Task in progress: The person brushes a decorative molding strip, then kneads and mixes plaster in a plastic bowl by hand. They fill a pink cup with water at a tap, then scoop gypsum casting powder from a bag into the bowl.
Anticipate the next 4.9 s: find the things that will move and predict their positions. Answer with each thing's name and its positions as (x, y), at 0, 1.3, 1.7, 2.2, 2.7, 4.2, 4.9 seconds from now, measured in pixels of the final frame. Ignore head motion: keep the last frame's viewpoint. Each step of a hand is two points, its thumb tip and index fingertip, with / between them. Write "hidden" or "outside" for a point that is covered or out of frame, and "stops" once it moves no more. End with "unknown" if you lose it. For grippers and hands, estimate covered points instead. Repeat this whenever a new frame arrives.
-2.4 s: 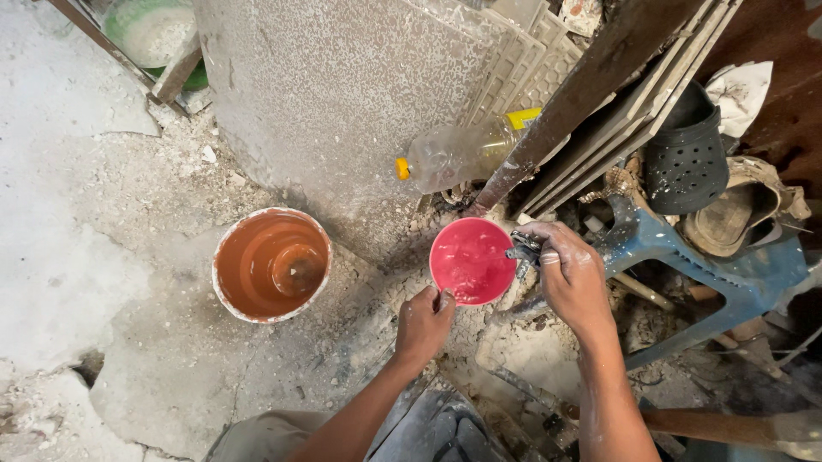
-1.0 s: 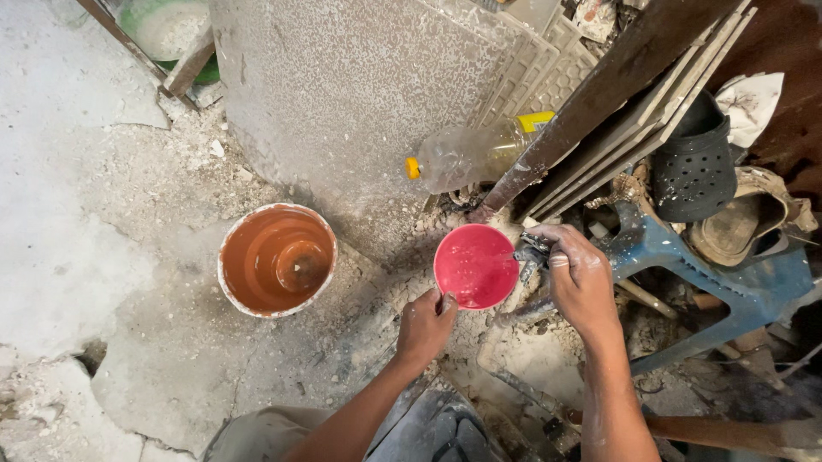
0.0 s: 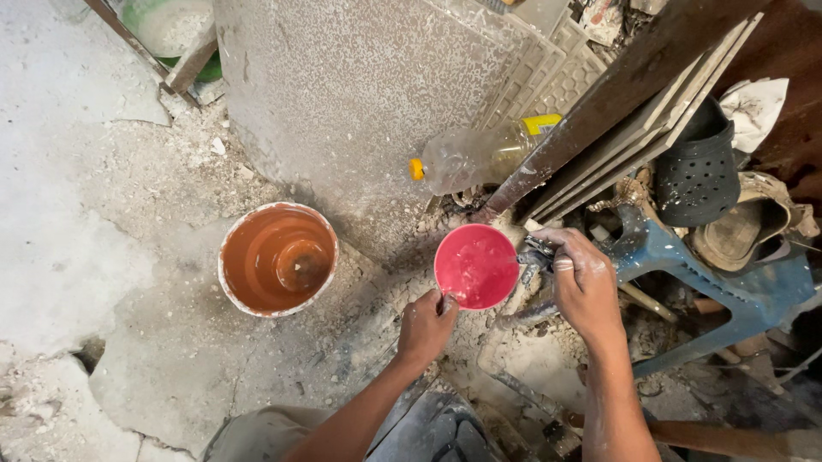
pink plastic cup: (477, 267) (479, 263) (476, 262) (413, 251) (286, 268) (208, 319) (231, 278)
left hand: (451, 300)/(445, 314) (457, 296)/(448, 310) (453, 294)/(446, 308) (399, 289)/(395, 306) (288, 307)/(292, 324) (236, 341)/(224, 349) (251, 325)/(245, 317)
right hand: (565, 257)/(540, 234) (567, 258)/(542, 234) (564, 261)/(542, 265) (582, 291)/(567, 294) (348, 280)/(336, 277) (302, 306)/(296, 304) (383, 291)/(375, 275)

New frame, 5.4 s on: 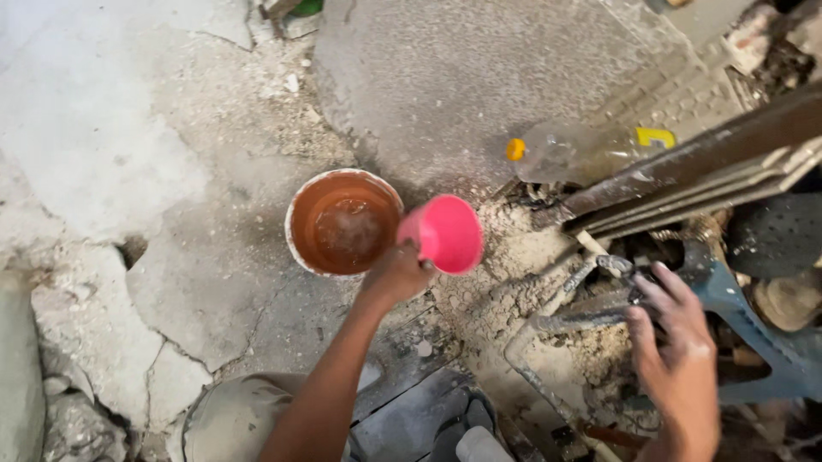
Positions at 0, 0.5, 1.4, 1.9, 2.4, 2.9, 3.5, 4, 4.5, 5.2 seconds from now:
pink plastic cup: (442, 235) (535, 270) (526, 266) (516, 270) (515, 271) (516, 269) (509, 269) (501, 270) (520, 266) (516, 264)
left hand: (430, 263)/(415, 261) (516, 307)/(497, 305) (508, 301)/(495, 306) (501, 302)/(488, 305) (499, 305)/(487, 309) (497, 301)/(486, 308) (490, 296)/(482, 307) (489, 296)/(475, 303) (500, 296)/(490, 308) (495, 292)/(486, 300)
right hand: (639, 306)/(647, 277) (613, 236)/(614, 227) (644, 262)/(632, 240) (644, 265)/(632, 242) (642, 266)/(630, 240) (642, 264)/(630, 240) stops

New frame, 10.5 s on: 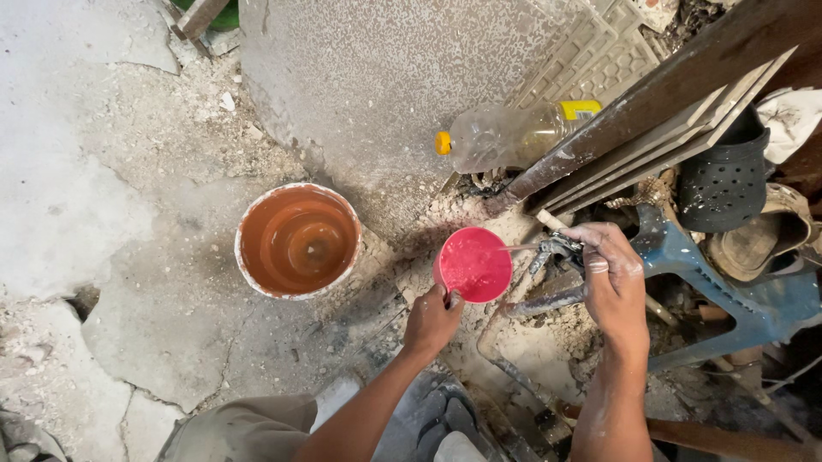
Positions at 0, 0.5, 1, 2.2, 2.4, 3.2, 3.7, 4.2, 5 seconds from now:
pink plastic cup: (474, 264) (469, 262) (293, 244) outside outside hidden hidden hidden hidden
orange plastic bowl: (298, 241) (298, 241) (298, 241) (298, 241) (298, 241) (283, 236) (254, 248) outside hidden
left hand: (460, 299)/(450, 306) (453, 298)/(437, 305) (307, 279)/(291, 277) outside outside (232, 235)/(206, 235) (194, 247)/(197, 264) unknown
right hand: (591, 247)/(570, 231) (596, 258)/(578, 271) (380, 251)/(364, 244) (472, 270)/(459, 258) (469, 277)/(456, 266) (295, 216)/(301, 215) (258, 203)/(285, 209) outside unknown

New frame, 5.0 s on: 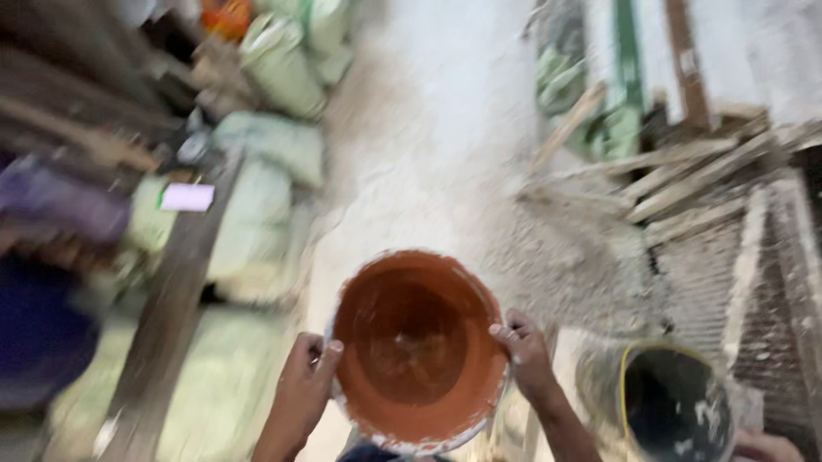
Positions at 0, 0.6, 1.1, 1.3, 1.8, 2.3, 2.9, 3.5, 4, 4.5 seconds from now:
orange plastic bowl: (417, 350) (508, 92) outside outside outside outside outside outside outside outside
left hand: (337, 343)/(329, 353) (467, 41)/(457, 54) outside outside outside outside outside outside outside outside
right hand: (493, 326)/(503, 336) (564, 92)/(570, 99) outside outside outside outside outside outside outside outside

